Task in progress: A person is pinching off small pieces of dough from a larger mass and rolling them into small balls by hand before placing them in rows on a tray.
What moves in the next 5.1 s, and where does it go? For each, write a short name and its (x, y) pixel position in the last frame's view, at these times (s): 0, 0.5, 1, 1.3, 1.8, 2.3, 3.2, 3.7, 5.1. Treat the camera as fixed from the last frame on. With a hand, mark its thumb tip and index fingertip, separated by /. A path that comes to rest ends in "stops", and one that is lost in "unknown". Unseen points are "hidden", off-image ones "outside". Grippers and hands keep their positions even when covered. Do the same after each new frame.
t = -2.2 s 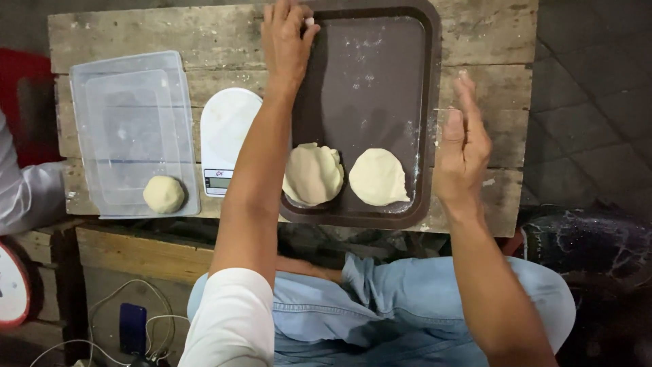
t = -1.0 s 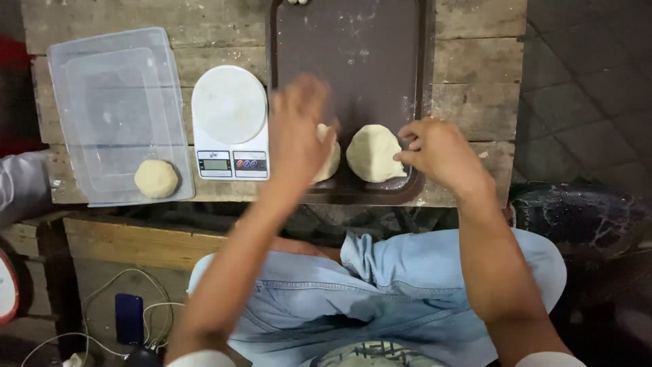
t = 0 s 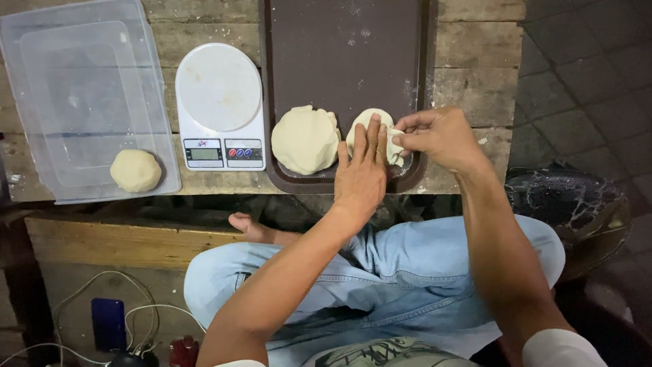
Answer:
small dough piece: (396, 141) (392, 105) (244, 83) (237, 88) (374, 123) (382, 128) (390, 132) (385, 121) (388, 123)
left hand: (379, 163)/(384, 127) (396, 130)/(381, 96) (248, 90)/(237, 79) (229, 92)/(220, 88) (370, 134)/(368, 126) (378, 125)/(375, 118) (376, 127)/(377, 121) (387, 126)/(382, 124) (383, 124)/(375, 102)
right hand: (402, 147)/(399, 131) (417, 107)/(406, 93) (416, 103)/(406, 95) (410, 108)/(404, 98) (375, 138)/(382, 113) (387, 132)/(390, 114) (396, 140)/(397, 123) (390, 131)/(397, 120) (398, 125)/(403, 112)

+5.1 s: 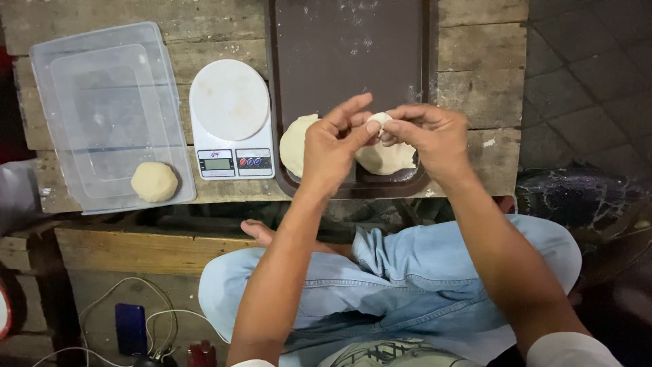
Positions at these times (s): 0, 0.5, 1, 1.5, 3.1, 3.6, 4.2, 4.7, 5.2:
small dough piece: (380, 122) (382, 121) (387, 126) (379, 123) hidden hidden hidden hidden (382, 138)
left hand: (375, 124)/(367, 103) (374, 114)/(379, 123) (374, 123)/(377, 126) (380, 122)/(378, 113) (389, 133)/(417, 140) (383, 140)/(409, 101) (373, 151)/(404, 122) (384, 137)/(416, 135) (354, 109)/(395, 109)
right hand: (391, 125)/(395, 112) (380, 128)/(386, 115) (392, 133)/(399, 113) (384, 134)/(390, 114) (424, 166)/(417, 94) (360, 196)/(362, 139) (362, 197)/(368, 147) (380, 186)/(387, 122) (407, 148)/(412, 103)

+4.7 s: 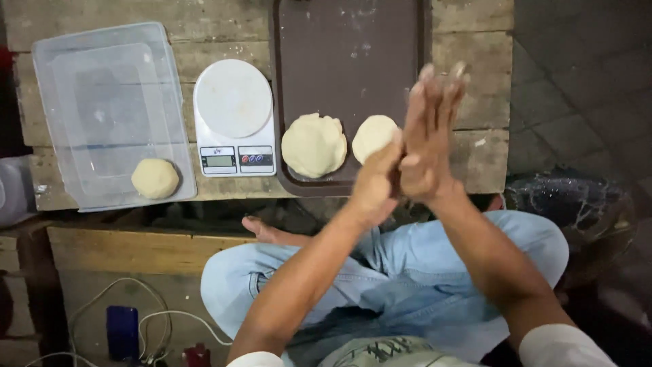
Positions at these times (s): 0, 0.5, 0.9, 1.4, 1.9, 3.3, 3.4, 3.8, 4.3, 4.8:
small dough piece: hidden (383, 137) (362, 101) outside outside hidden hidden hidden hidden hidden
small dough piece: hidden hidden hidden hidden hidden (413, 148) (412, 149) (416, 151) (398, 113) (256, 94)
left hand: (386, 135)/(416, 133) (357, 109)/(395, 110) (315, 105)/(325, 95) (238, 105)/(239, 79) (219, 104)/(220, 78) (392, 165)/(403, 127) (392, 164)/(406, 127) (392, 162)/(404, 125) (400, 124)/(392, 108) (247, 98)/(244, 94)
right hand: (385, 179)/(392, 117) (413, 139)/(417, 98) (352, 111)/(359, 88) (326, 7)/outside (340, 9)/outside (407, 158)/(409, 144) (408, 157)/(410, 145) (421, 153)/(420, 137) (436, 120)/(408, 108) (432, 120)/(417, 114)

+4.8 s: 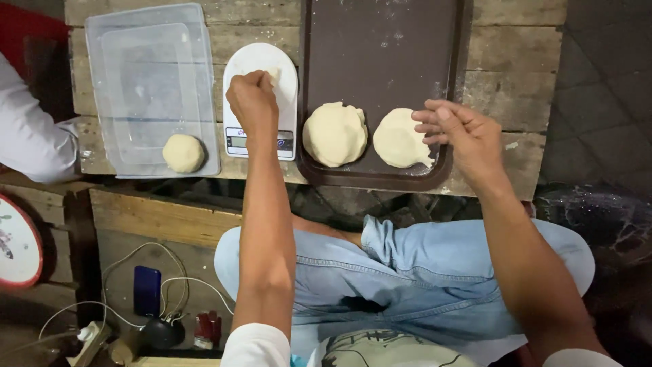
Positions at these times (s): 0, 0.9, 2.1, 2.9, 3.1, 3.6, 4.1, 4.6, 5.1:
small dough piece: (273, 74) (401, 116) (401, 114) (403, 113) (407, 114) (410, 117) (408, 115) (413, 111) (406, 120)
left hand: (264, 78)/(262, 74) (401, 118)/(395, 98) (400, 117)/(397, 107) (403, 115)/(401, 110) (404, 119)/(401, 101) (403, 111)/(408, 126) (401, 113)/(400, 111) (405, 109)/(407, 106) (397, 109)/(398, 112)
right hand: (443, 111)/(429, 104) (404, 122)/(410, 104) (408, 123)/(412, 109) (407, 122)/(413, 106) (414, 121)/(419, 106) (410, 123)/(418, 109) (413, 121)/(419, 108) (409, 118)/(417, 108) (414, 124)/(417, 108)

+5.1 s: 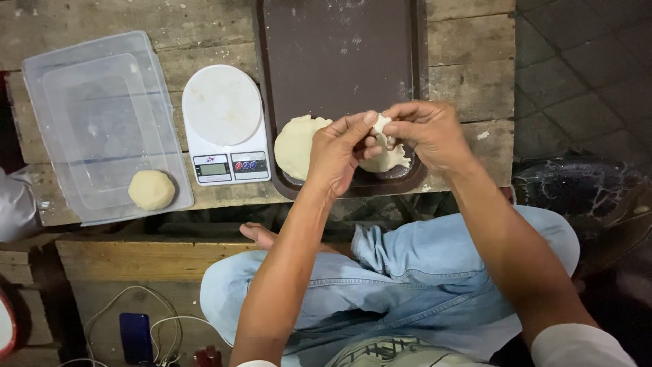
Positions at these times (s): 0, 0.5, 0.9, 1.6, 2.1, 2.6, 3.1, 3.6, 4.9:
small dough piece: (381, 125) (371, 120) (382, 122) (375, 119) (378, 120) (382, 143) (386, 167) hidden hidden
left hand: (369, 116)/(372, 118) (378, 123)/(376, 109) (373, 120)/(371, 110) (376, 119)/(371, 106) (373, 112)/(380, 126) (405, 147)/(413, 133) (377, 142)/(397, 124) (397, 174)/(408, 151) (328, 179)/(353, 138)
right hand: (389, 128)/(390, 112) (377, 131)/(381, 114) (387, 123)/(389, 113) (378, 131)/(385, 109) (383, 124)/(388, 109) (409, 126)/(393, 76) (378, 185)/(382, 107) (360, 217)/(359, 140) (347, 217)/(353, 119)

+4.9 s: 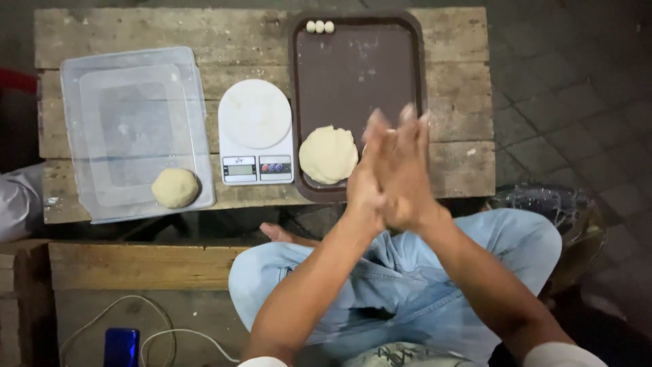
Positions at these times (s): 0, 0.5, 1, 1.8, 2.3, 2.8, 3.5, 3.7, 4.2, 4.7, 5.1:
smaller flattened dough mass: (439, 88) (439, 88) (439, 88) (439, 88) (439, 88) (439, 88) (439, 88) (439, 88) (373, 161) (377, 107) (396, 121)
small dough piece: hidden hidden hidden (364, 131) (353, 67) (346, 28) hidden hidden hidden hidden hidden
left hand: (369, 148)/(384, 121) (369, 158)/(371, 142) (366, 132)/(376, 129) (375, 124)/(372, 115) (385, 123)/(377, 107) (377, 192)/(373, 176) (383, 194)/(382, 186) (384, 202)/(376, 185) (386, 208)/(376, 185) (385, 203)/(376, 181) (388, 209)/(383, 183)
right hand: (395, 163)/(402, 89) (346, 310)/(352, 299) (384, 364)/outside (393, 318)/(381, 324) (383, 117)/(382, 106) (346, 39)/(350, 25) (360, 29)/(363, 32) (380, 55)/(378, 44) (359, 167)/(362, 135) (366, 81)/(377, 75) (366, 113)/(364, 95)

